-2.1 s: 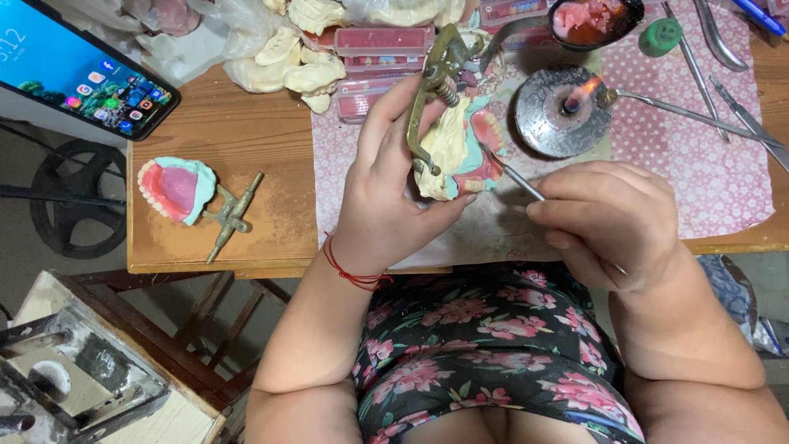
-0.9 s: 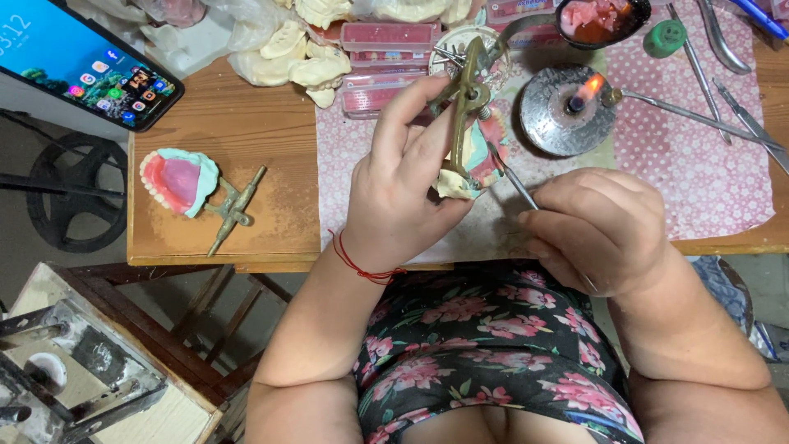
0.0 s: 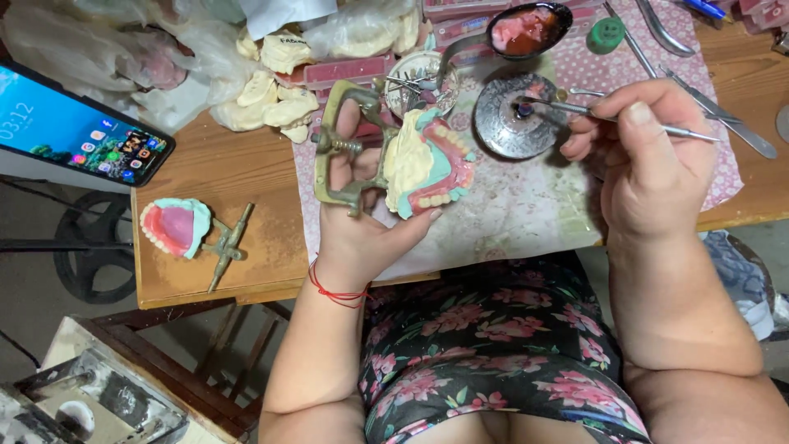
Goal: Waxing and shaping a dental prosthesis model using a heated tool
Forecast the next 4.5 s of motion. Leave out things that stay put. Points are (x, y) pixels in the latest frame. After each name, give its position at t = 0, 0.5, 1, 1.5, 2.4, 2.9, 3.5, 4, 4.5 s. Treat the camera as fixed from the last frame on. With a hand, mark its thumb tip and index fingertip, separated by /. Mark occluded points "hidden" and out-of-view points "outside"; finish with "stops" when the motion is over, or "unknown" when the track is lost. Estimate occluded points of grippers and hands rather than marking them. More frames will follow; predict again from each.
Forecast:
metal wax spatula: (616, 118) (652, 65) (651, 71) (570, 187) (574, 189) (580, 183) (570, 182) (640, 71) (641, 85)
left hand: (441, 204)/(349, 109) (437, 204)/(348, 114) (435, 206)/(349, 114) (438, 207)/(356, 110) (438, 206)/(354, 110) (439, 204)/(354, 106) (439, 208)/(357, 103) (447, 226)/(362, 120) (437, 211)/(366, 152)
right hand: (626, 105)/(605, 111) (663, 44)/(641, 52) (672, 54)/(640, 59) (581, 192)/(555, 183) (590, 191)/(560, 188) (596, 185)/(567, 179) (586, 191)/(558, 180) (665, 55)/(631, 54) (668, 72)/(628, 71)

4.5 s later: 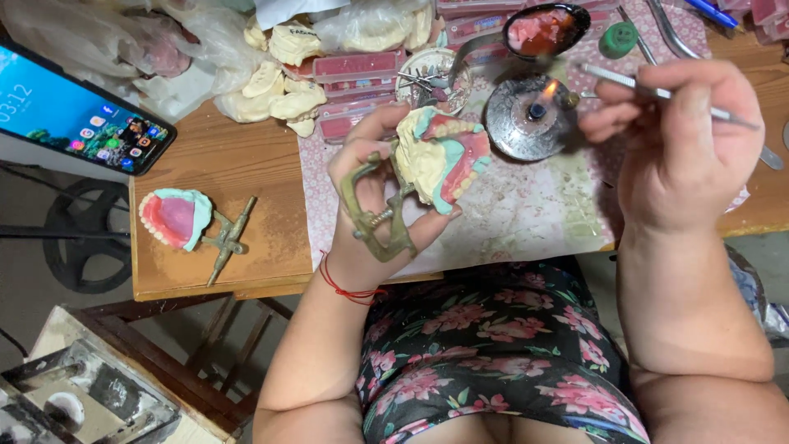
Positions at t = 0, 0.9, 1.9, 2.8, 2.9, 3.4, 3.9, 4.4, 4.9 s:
metal wax spatula: (660, 92) (567, 192) (649, 97) (548, 188) (561, 175) (593, 167) (644, 77) (559, 185) (565, 188)
left hand: (450, 212)/(382, 149) (447, 209)/(387, 152) (451, 195)/(405, 145) (443, 189)/(409, 145) (444, 193)/(406, 144) (447, 198)/(401, 146) (451, 199)/(404, 162) (445, 190)/(399, 169) (446, 190)/(398, 170)
right hand: (689, 80)/(645, 77) (588, 200)/(557, 189) (672, 86)/(634, 80) (563, 198)/(538, 186) (575, 185)/(553, 169) (600, 173)/(575, 160) (661, 61)/(630, 59) (575, 191)/(551, 181) (581, 195)/(553, 186)

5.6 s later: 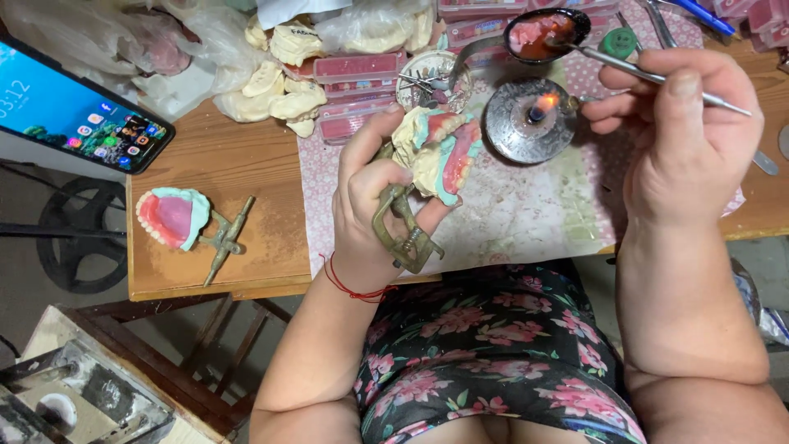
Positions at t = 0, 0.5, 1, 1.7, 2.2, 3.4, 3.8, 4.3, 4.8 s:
metal wax spatula: (651, 78) (641, 118) (556, 195) (556, 202) (650, 81) (555, 189) (649, 91) (649, 106) (552, 170)
left hand: (445, 198)/(400, 175) (443, 192)/(400, 174) (442, 190)/(405, 174) (441, 192)/(402, 167) (449, 193)/(402, 167) (445, 188)/(407, 163) (447, 183)/(414, 156) (443, 179)/(419, 145) (436, 191)/(412, 138)
right hand: (684, 65)/(651, 63) (667, 112)/(629, 103) (573, 207)/(548, 194) (573, 217)/(548, 205) (682, 67)/(650, 67) (566, 205)/(544, 189) (675, 88)/(647, 75) (675, 100)/(640, 89) (564, 186)/(546, 167)

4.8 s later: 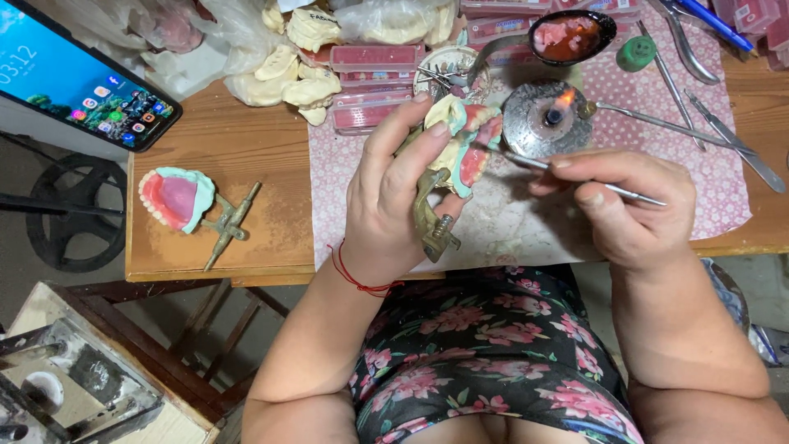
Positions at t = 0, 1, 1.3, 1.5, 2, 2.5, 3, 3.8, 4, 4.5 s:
metal wax spatula: (570, 174) (556, 189) (556, 188) (556, 186) (566, 186) (573, 200) (574, 190) (584, 190) (588, 183) (597, 182)
left hand: (456, 187)/(437, 132) (455, 192)/(435, 131) (456, 187)/(435, 130) (455, 197)/(436, 131) (456, 192)/(431, 131) (460, 189)/(423, 131) (464, 194)/(420, 127) (463, 191)/(416, 130) (460, 191)/(416, 124) (457, 188)/(400, 117)
right hand: (581, 191)/(563, 170) (573, 202)/(548, 185) (572, 202)/(549, 182) (575, 200)/(550, 180) (582, 201)/(559, 180) (592, 215)/(564, 196) (589, 208)/(567, 190) (600, 204)/(577, 191) (607, 195)/(578, 184) (611, 191)/(580, 181)

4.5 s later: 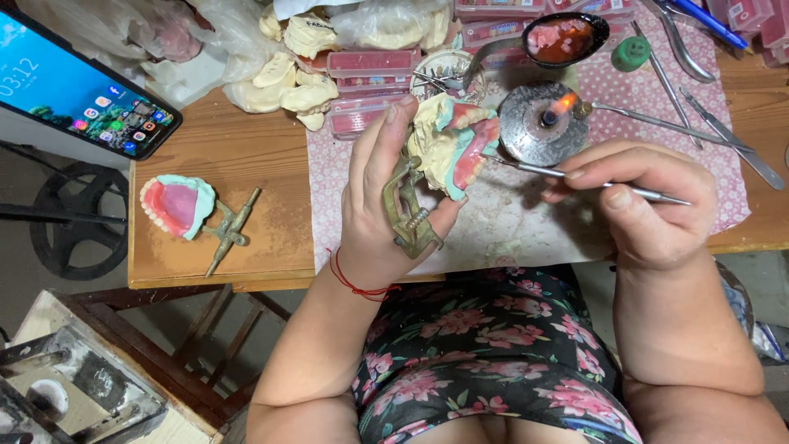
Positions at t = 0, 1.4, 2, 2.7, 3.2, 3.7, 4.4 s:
metal wax spatula: (592, 181) (558, 214) (615, 163) (646, 133) (651, 135) (647, 138) (568, 209)
left hand: (453, 189)/(395, 120) (453, 191)/(389, 112) (457, 185)/(386, 109) (461, 192)/(372, 96) (459, 192)/(374, 98) (458, 194)/(376, 101) (462, 193)/(385, 101)
right hand: (605, 189)/(575, 180) (573, 230)/(545, 213) (654, 165)/(610, 153) (658, 116)/(631, 121) (658, 120)/(631, 124) (659, 122)/(632, 126) (573, 224)/(540, 205)

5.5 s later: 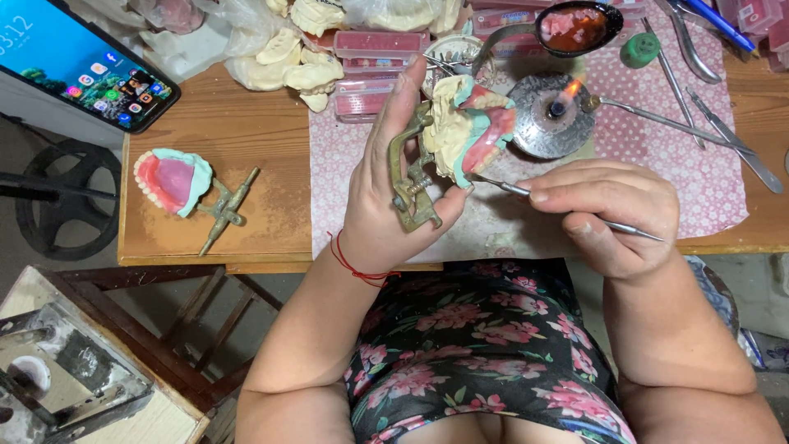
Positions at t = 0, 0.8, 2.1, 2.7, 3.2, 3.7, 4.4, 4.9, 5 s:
metal wax spatula: (567, 208) (563, 207) (564, 217) (573, 189) (562, 194) (581, 211) (695, 86) (711, 117) (702, 132)
left hand: (463, 169)/(408, 84) (463, 171)/(403, 82) (469, 186)/(390, 80) (470, 174)/(421, 95) (473, 179)/(424, 99) (471, 180)/(413, 79) (469, 189)/(387, 82) (471, 193)/(365, 67) (469, 196)/(366, 66)
right hand: (573, 219)/(541, 201) (568, 223)/(539, 201) (561, 233)/(537, 210) (573, 199)/(554, 180) (564, 207)/(542, 187) (588, 217)/(560, 205) (688, 80)/(672, 71) (715, 115)/(693, 102) (712, 127)/(687, 118)

